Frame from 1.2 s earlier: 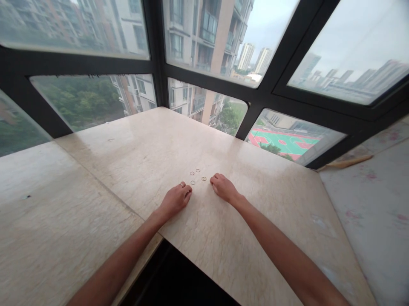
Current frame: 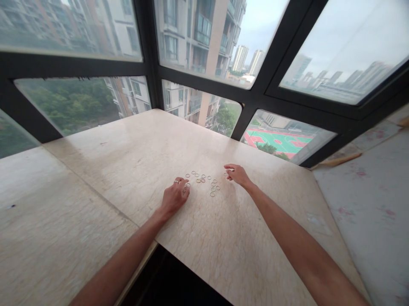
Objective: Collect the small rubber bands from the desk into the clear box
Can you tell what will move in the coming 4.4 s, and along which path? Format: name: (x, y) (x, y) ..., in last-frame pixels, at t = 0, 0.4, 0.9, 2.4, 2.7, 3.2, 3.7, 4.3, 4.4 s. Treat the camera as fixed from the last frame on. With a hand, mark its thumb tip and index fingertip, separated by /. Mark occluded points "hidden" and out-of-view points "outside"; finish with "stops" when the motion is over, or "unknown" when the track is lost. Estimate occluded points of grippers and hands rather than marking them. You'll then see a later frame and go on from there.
left hand: (188, 187)/(188, 181) (194, 190)/(196, 184) (187, 188)/(188, 185) (173, 178)/(170, 173) (181, 201)/(181, 194) (184, 192)/(183, 194) (176, 179)/(175, 177) (189, 192)/(187, 194) (187, 192)/(186, 194)
right hand: (228, 171)/(223, 168) (202, 185)/(199, 180) (214, 181)/(211, 183) (245, 212)/(239, 209) (244, 212)/(239, 209) (244, 212)/(240, 210) (245, 212)/(239, 209) (210, 204)/(201, 200) (192, 202)/(184, 196)

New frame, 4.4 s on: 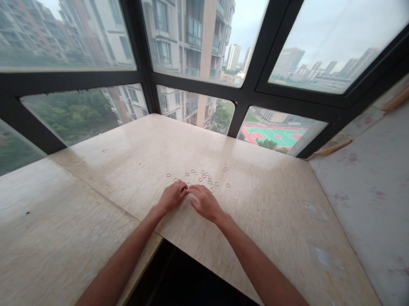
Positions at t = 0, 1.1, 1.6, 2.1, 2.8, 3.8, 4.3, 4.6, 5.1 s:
left hand: (188, 189)/(187, 191) (205, 175)/(206, 175) (196, 171)/(196, 173) (186, 182)/(186, 180) (194, 201)/(197, 197) (175, 182)/(175, 183) (232, 218)/(233, 214) (200, 202)/(203, 198) (118, 186)/(114, 188)
right hand: (192, 198)/(184, 193) (221, 178)/(219, 180) (223, 187)/(218, 185) (231, 192)/(227, 192) (247, 230)/(242, 231) (252, 228)/(248, 227) (254, 227)/(249, 226) (255, 230)/(250, 229) (249, 229)/(243, 230)

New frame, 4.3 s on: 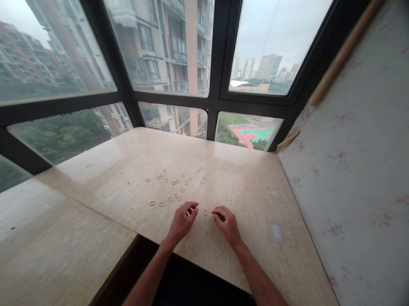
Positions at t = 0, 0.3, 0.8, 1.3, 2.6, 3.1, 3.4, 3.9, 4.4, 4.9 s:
brown rubber band: hidden hidden (100, 191) (142, 189) hidden (157, 188) stops
left hand: (197, 209)/(199, 206) (169, 199)/(173, 196) (99, 196)/(95, 197) (142, 189)/(141, 189) (180, 177)/(185, 177) (214, 208)/(218, 211) (218, 216)/(221, 214) (222, 226)/(225, 224) (206, 220)/(208, 218) (197, 217)/(196, 211)
right hand: (216, 214)/(212, 214) (216, 217)/(212, 217) (212, 217)/(208, 218) (212, 217)/(208, 218) (213, 215)/(209, 216) (218, 215)/(212, 214) (229, 218)/(225, 216) (261, 273)/(254, 273) (279, 273)/(273, 296) (281, 270)/(282, 301)

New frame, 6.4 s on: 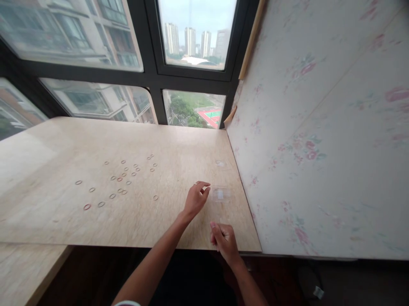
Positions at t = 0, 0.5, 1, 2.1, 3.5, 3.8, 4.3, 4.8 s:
olive rubber band: (156, 198) (156, 198) (155, 200) (215, 188) hidden hidden hidden hidden
left hand: (208, 188)/(210, 186) (159, 224)/(164, 222) (156, 222)/(162, 219) (158, 221)/(162, 219) stops
right hand: (212, 223)/(212, 244) (177, 211)/(179, 219) (155, 198)/(157, 199) (214, 186)/(215, 187) (218, 189)/(216, 194) (215, 189)/(216, 195) (216, 197)/(215, 195) (211, 190)/(216, 190)

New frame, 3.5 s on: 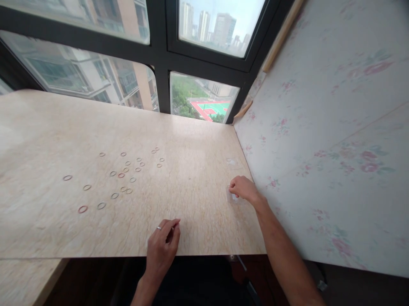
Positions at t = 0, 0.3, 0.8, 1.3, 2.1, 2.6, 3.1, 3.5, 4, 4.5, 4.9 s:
dark rubber band: hidden hidden hidden (230, 192) (153, 182) (141, 192) stops
left hand: (178, 227)/(181, 222) (177, 227)/(180, 223) (178, 227)/(181, 223) (178, 227)/(181, 223) (174, 231)/(180, 228) (174, 230)/(180, 228) (178, 228)/(181, 223) (179, 227)/(182, 223) (149, 200)/(151, 197) (133, 173)/(136, 170) (135, 171)/(133, 176)
right hand: (234, 190)/(232, 194) (231, 189)/(232, 195) (232, 198)/(230, 195) (230, 191)/(233, 191) (148, 181)/(154, 185) (165, 178)/(166, 182) (238, 188)/(236, 191) (240, 186)/(238, 187) (219, 219)/(217, 218) stops

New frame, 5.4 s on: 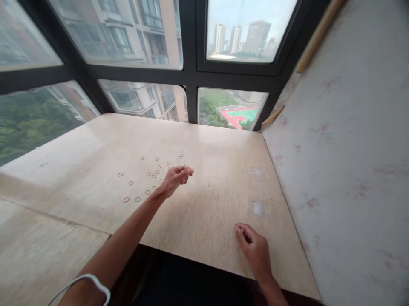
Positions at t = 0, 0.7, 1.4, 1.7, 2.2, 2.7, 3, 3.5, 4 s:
yellow rubber band: (193, 171) (257, 199) hidden hidden hidden hidden hidden hidden hidden
reddish brown rubber band: (170, 168) (170, 168) (170, 168) (170, 168) (169, 169) (171, 173) (179, 202) (257, 246) (263, 202)
left hand: (192, 170)/(190, 176) (254, 199)/(255, 202) (194, 211)/(197, 211) (184, 207)/(187, 209) (180, 206)/(184, 212) (180, 205)/(183, 213) (179, 206)/(182, 212) (178, 205)/(180, 211) (179, 204)/(180, 208)
right hand: (237, 229)/(234, 228) (240, 228)/(234, 225) (225, 217)/(222, 218) (187, 175)/(186, 172) (171, 170)/(173, 173) (168, 175)/(168, 179) (178, 211)/(179, 209) (264, 259)/(259, 250) (263, 202)/(259, 201)

